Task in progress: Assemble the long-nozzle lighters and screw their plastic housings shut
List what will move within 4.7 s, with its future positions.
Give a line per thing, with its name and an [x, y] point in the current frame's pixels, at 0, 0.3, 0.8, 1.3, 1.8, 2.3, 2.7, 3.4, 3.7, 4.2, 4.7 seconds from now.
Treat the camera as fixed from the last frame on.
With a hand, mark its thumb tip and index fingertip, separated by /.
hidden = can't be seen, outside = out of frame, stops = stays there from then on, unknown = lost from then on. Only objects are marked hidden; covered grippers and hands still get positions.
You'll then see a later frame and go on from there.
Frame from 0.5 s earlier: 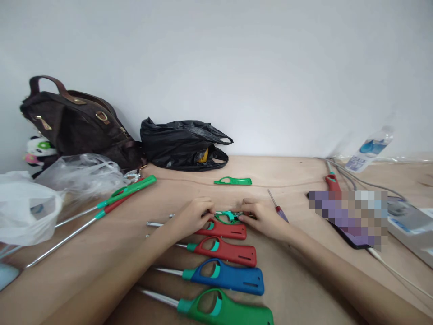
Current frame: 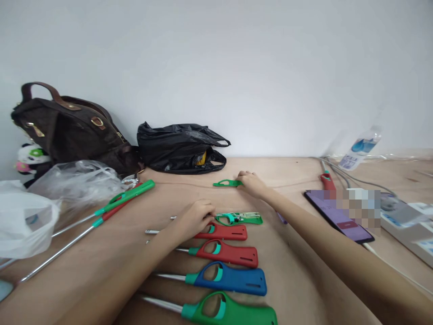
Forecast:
green plastic housing half: [230, 183] [234, 189] [239, 205] [235, 211] stops
left hand: [210, 217]/[211, 221] [210, 213]/[212, 218] [212, 214]/[215, 214] [211, 214]/[215, 202] [210, 214]/[217, 208] [212, 215]/[216, 213] [212, 215]/[216, 212] [212, 214]/[215, 213] [213, 215]/[214, 215] stops
right hand: [240, 186]/[236, 181] [247, 186]/[242, 185] [246, 208]/[243, 203] [239, 214]/[236, 208] [238, 215]/[233, 210] [237, 217]/[233, 211] [237, 215]/[232, 210] [237, 217]/[232, 211] [237, 219]/[234, 213] stops

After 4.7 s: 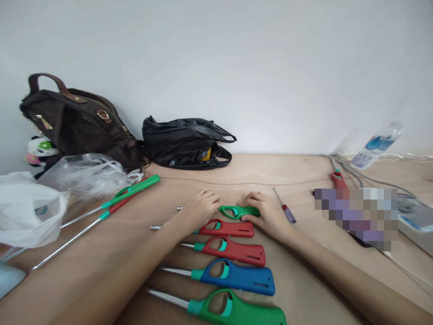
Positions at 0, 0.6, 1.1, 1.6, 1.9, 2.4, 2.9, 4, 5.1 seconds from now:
green long-nozzle lighter: [229, 212] [229, 210] [230, 200] [229, 205] [232, 208] [235, 209] [234, 212] [245, 202] [240, 208]
left hand: [217, 209]/[217, 214] [216, 207]/[222, 207] [218, 199]/[224, 200] [225, 203]/[224, 207] [225, 205]/[226, 211] [233, 208]/[229, 215] [232, 211]/[225, 221] [202, 188]/[203, 190] [223, 208]/[225, 217]
right hand: [242, 217]/[240, 210] [247, 217]/[244, 208] [249, 207]/[249, 206] [247, 211]/[247, 208] [242, 215]/[246, 211] [244, 215]/[256, 213] [242, 215]/[254, 214] [249, 203]/[258, 208] [246, 210]/[254, 214]

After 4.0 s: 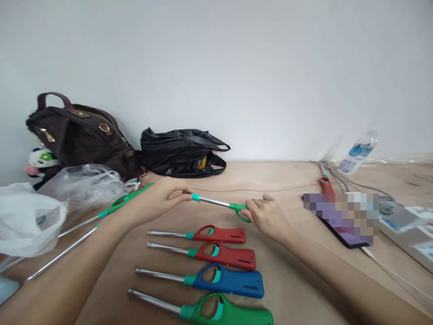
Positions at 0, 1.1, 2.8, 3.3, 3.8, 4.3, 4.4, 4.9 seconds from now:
green long-nozzle lighter: [236, 208] [232, 214] [250, 218] [256, 216] [235, 209] [229, 204] [230, 205] [241, 215]
left hand: [196, 195]/[197, 197] [216, 214]/[218, 223] [236, 184]/[248, 206] [257, 205]/[266, 214] [238, 193]/[243, 200] [229, 190]/[236, 197] [232, 193]/[237, 198] [249, 209]/[255, 211]
right hand: [241, 209]/[249, 213] [236, 216]/[245, 219] [253, 210]/[223, 238] unknown

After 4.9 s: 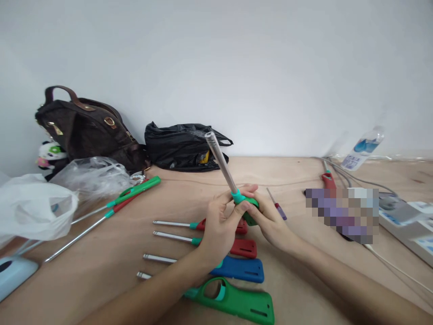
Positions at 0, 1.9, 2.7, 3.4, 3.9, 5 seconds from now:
green long-nozzle lighter: [244, 204] [239, 204] [225, 187] [234, 203] [227, 205] [223, 207]
left hand: [251, 198]/[257, 201] [225, 207]/[231, 208] [214, 192]/[211, 192] [222, 206]/[234, 202] [223, 208]/[234, 206] [221, 201]/[232, 205]
right hand: [245, 204]/[233, 193] [242, 204]/[246, 205] [251, 195]/[253, 194] [249, 207]/[244, 202] [293, 237]/[290, 240] [242, 200]/[244, 202]

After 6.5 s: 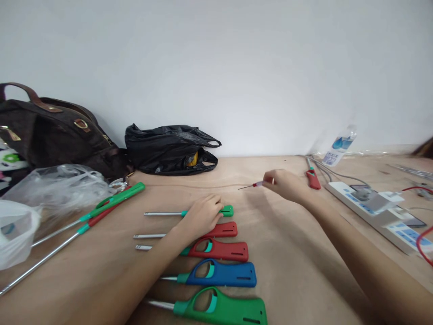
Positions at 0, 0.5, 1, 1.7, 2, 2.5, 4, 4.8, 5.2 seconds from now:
small purple-handled screwdriver: [256, 185] [249, 176] [241, 188] [236, 191] [232, 189] [236, 191] stops
right hand: [264, 185]/[265, 189] [259, 164]/[257, 168] [246, 176]/[244, 179] [236, 182]/[232, 183] [226, 180]/[230, 183] [233, 181]/[240, 186] [235, 185]/[235, 185] [234, 185]/[236, 185] [230, 186]/[237, 185]

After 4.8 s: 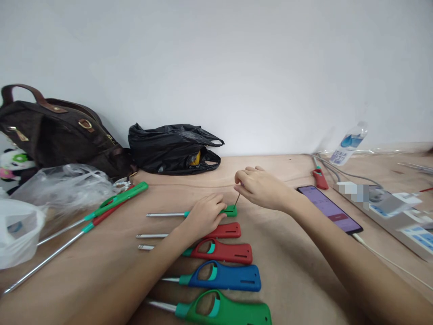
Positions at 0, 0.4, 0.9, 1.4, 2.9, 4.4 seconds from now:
right hand: [238, 185]/[240, 185] [233, 186]/[240, 185] [232, 186]/[237, 185] [224, 186]/[229, 187] [236, 181]/[230, 187] [237, 184]/[234, 191]

